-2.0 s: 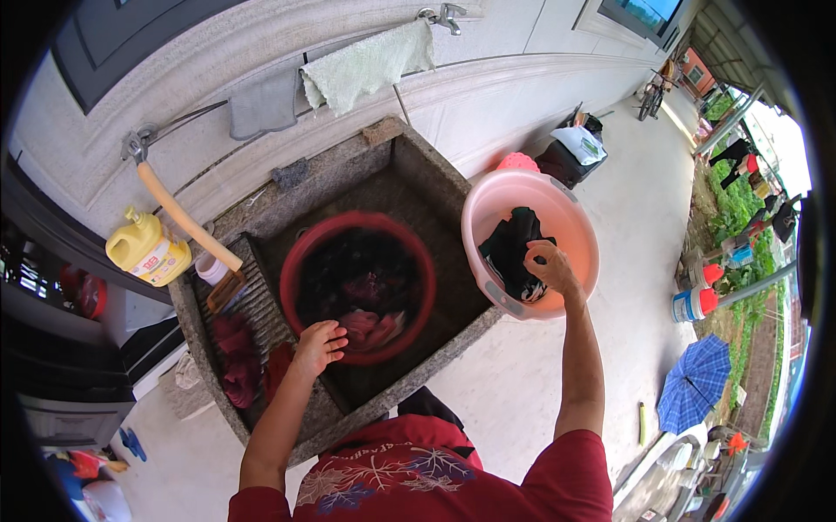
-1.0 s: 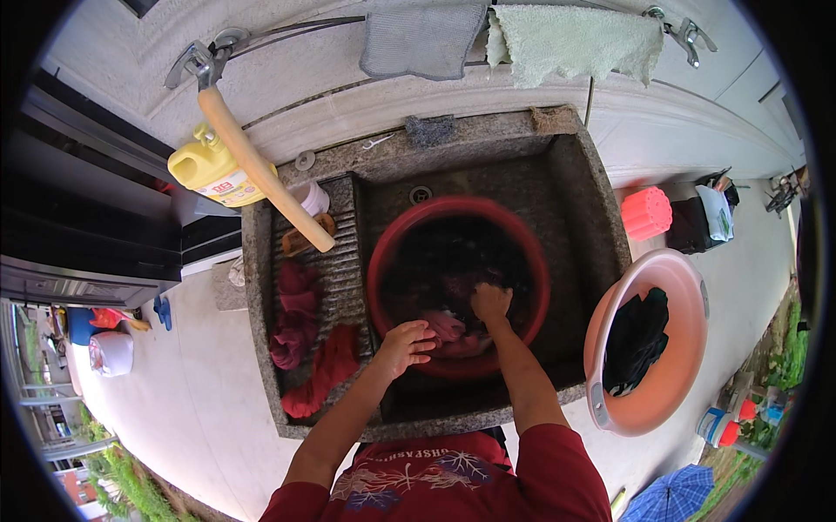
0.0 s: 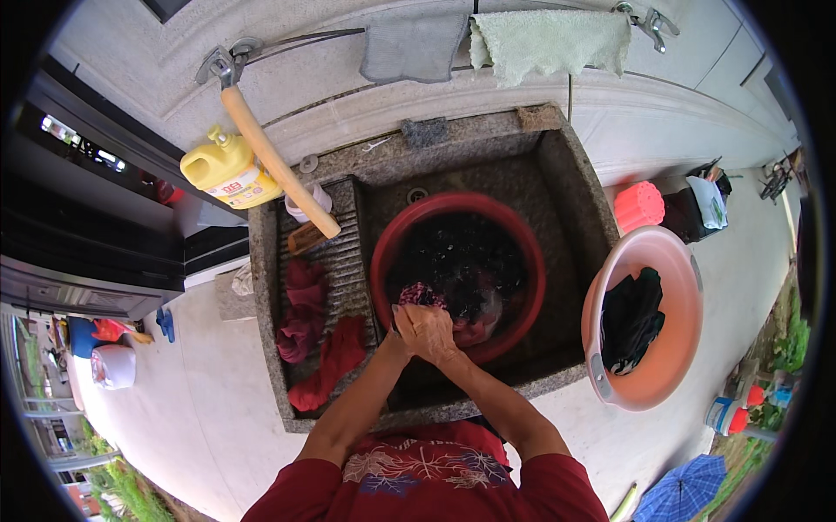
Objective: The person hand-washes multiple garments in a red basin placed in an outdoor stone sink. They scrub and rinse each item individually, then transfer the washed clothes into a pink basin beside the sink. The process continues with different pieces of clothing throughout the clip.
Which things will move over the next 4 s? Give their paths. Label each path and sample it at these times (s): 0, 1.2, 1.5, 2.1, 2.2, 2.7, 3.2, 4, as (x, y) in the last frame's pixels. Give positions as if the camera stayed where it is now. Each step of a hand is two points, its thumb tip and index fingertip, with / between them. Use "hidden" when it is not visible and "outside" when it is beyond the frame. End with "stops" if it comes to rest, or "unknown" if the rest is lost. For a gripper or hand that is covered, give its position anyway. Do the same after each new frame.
pink leopard-print garment: (418, 299) (470, 278) (478, 278) (449, 272) (433, 274) (412, 280) (439, 295) (431, 269)
left hand: (414, 302)/(430, 306) (437, 283)/(428, 279) (423, 265)/(417, 263) (409, 260)/(413, 261) (411, 260)/(429, 258) (412, 271)/(426, 269) (429, 272)/(442, 276) (412, 273)/(433, 269)
right hand: (398, 308)/(410, 321) (500, 273)/(497, 264) (526, 260)/(525, 252) (450, 294)/(449, 292) (410, 322)/(415, 309) (386, 298)/(402, 303) (455, 249)/(462, 263) (394, 312)/(408, 307)

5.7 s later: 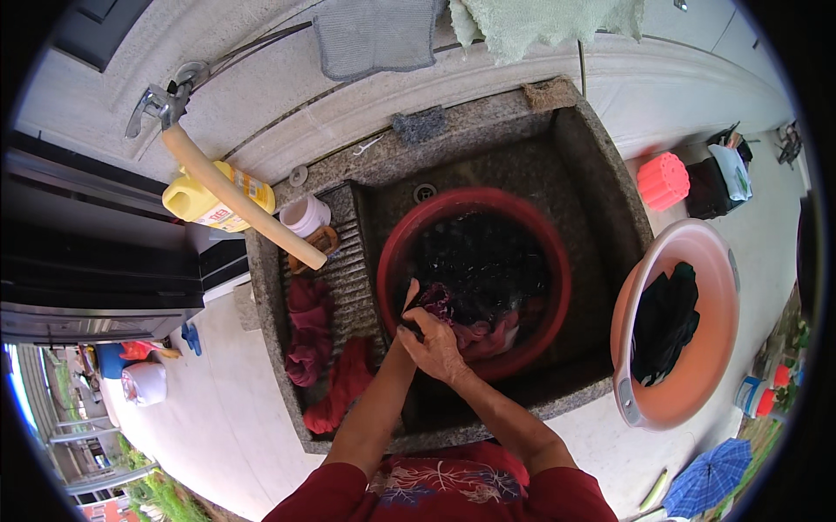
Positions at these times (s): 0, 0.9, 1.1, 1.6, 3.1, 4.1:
pink leopard-print garment: (438, 303) (465, 282) (465, 293) (464, 302) (473, 294) (466, 265)
left hand: (409, 297)/(429, 285) (425, 281)/(417, 280) (448, 301)/(436, 287) (427, 290)/(417, 295) (418, 309)/(415, 305) (455, 292)/(450, 282)
right hand: (402, 330)/(406, 317) (509, 257)/(516, 258) (482, 288)/(487, 277) (508, 298)/(517, 288) (520, 270)/(517, 263) (507, 293)/(509, 282)

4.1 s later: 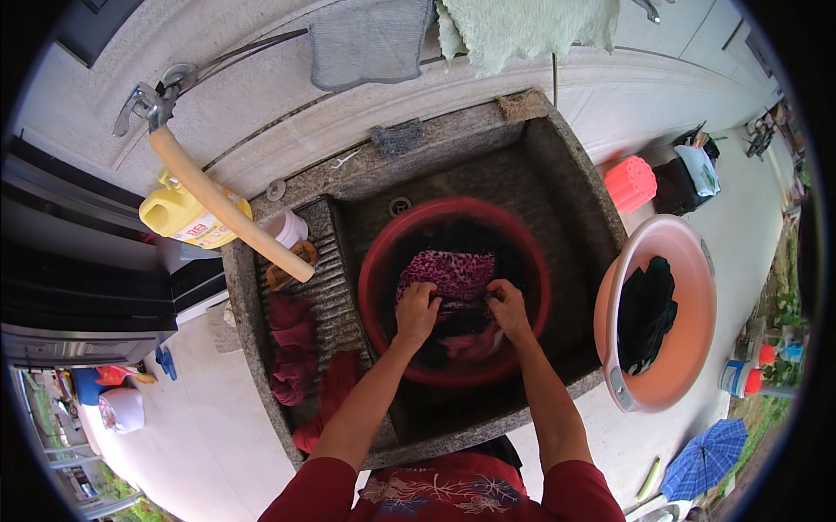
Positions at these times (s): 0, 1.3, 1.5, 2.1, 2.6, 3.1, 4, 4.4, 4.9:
pink leopard-print garment: (448, 275) (442, 278) (438, 294) (459, 259) (414, 298) (408, 300) (434, 311) (436, 297) (419, 342)
left hand: (439, 302)/(433, 293) (420, 324)/(407, 301) (443, 317)/(416, 268) (394, 280)/(381, 259) (361, 309)/(390, 281) (354, 273)/(431, 270) (461, 332)/(457, 325) (460, 308)/(438, 301) (417, 369)/(436, 378)
right hand: (489, 301)/(490, 290) (483, 305)/(478, 298) (470, 290)/(465, 279) (557, 235)/(574, 232) (460, 266)/(441, 256) (396, 307)/(395, 281) (396, 276)/(410, 283) (422, 260)/(431, 263) (442, 344)/(391, 343)

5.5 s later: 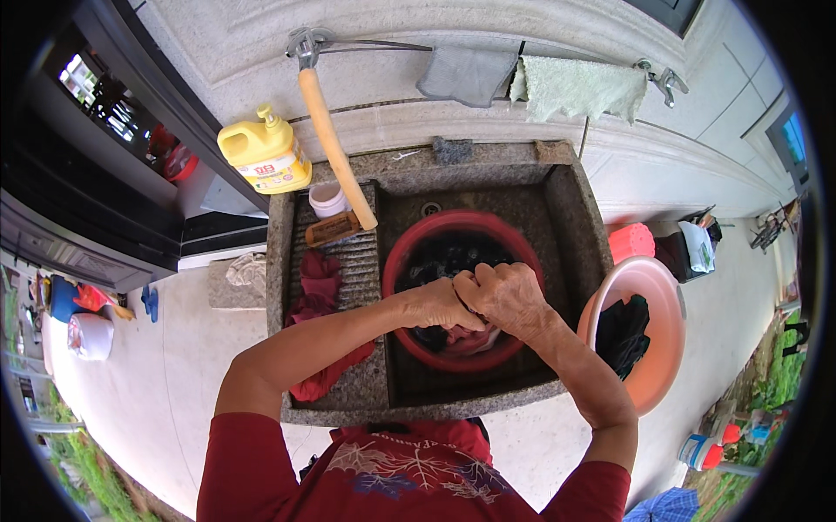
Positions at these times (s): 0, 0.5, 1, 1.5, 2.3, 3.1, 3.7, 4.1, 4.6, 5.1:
pink leopard-print garment: (464, 299) (470, 288) (471, 291) (461, 290) (480, 322) (651, 332) (616, 323) stops
dark patterned garment: hidden hidden hidden hidden hidden hidden (428, 323) (439, 325) (468, 294) (508, 285)
left hand: (479, 330)/(459, 320) (472, 301)/(457, 292) (469, 298)/(459, 289) (467, 314)/(464, 296) (445, 324)/(445, 305) (446, 325)/(440, 323) (433, 329)/(428, 319) (431, 342)/(430, 332) (439, 320)/(438, 289) (420, 274)/(422, 269)
right hand: (476, 292)/(477, 284) (479, 286)/(479, 280) (480, 296)/(478, 284) (482, 299)/(493, 275) (548, 355)/(565, 329) (681, 327)/(680, 324) (621, 329)/(627, 319) (457, 308)/(457, 302) (503, 285)/(488, 274) (603, 259)/(595, 252)

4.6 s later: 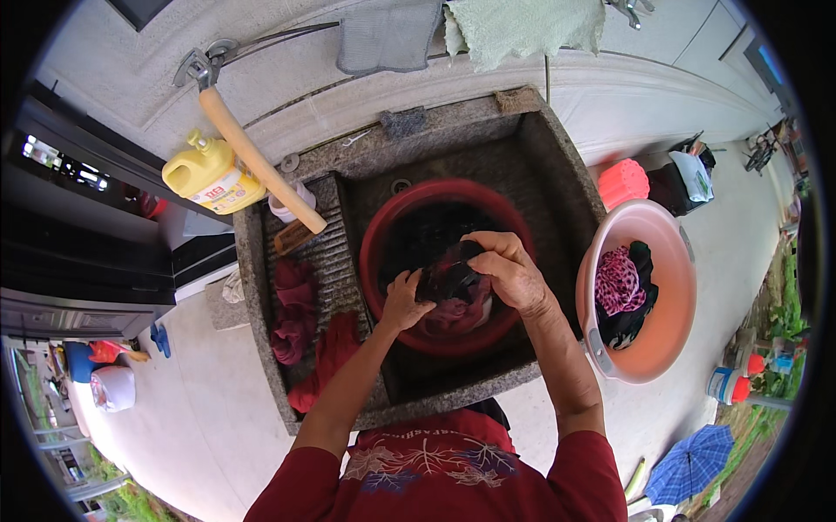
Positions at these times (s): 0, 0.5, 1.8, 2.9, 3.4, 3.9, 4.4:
dark patterned garment: (448, 274) (482, 263) (440, 249) (429, 282) (418, 275) (438, 273) (426, 287)
left hand: (428, 302)/(421, 271) (390, 264)/(391, 258) (409, 258)/(427, 255) (396, 265)/(418, 264) (381, 275)/(399, 261) (399, 271)/(383, 255) (399, 277)/(410, 285)
right hand: (475, 265)/(457, 255) (586, 219)/(575, 213) (401, 254)/(413, 264) (390, 301)/(389, 289) (383, 284)/(391, 282) (480, 258)/(483, 245) (435, 266)/(428, 268)

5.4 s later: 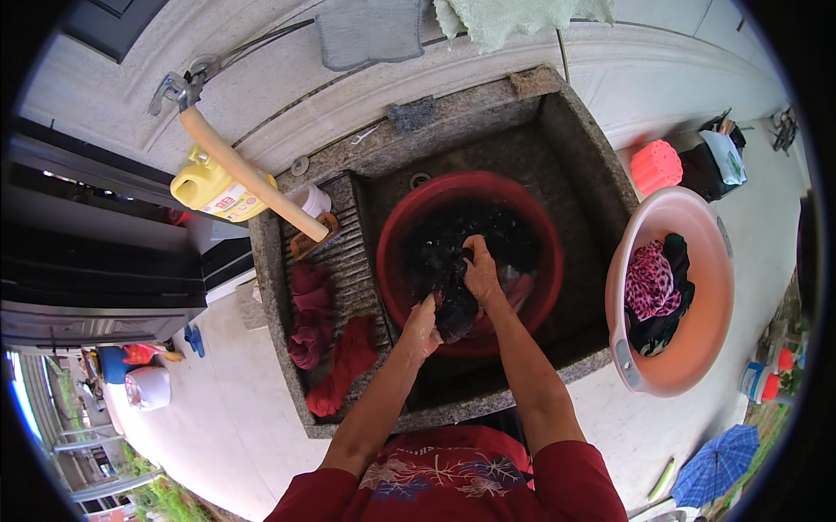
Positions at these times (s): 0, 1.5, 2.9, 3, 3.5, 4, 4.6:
dark patterned garment: (453, 300) (466, 291) (458, 287) (459, 289) (461, 269) (450, 277) (458, 285)
left hand: (429, 284)/(450, 287) (446, 290)/(442, 285) (432, 294)/(423, 279) (430, 294)/(424, 279) (401, 297)/(402, 275) (404, 294)/(411, 261) (422, 290)/(424, 271)
right hand: (456, 264)/(460, 250) (494, 274)/(488, 262) (489, 284)/(477, 261) (490, 281)/(481, 261) (535, 252)/(516, 236) (500, 268)/(487, 243) (493, 278)/(483, 269)

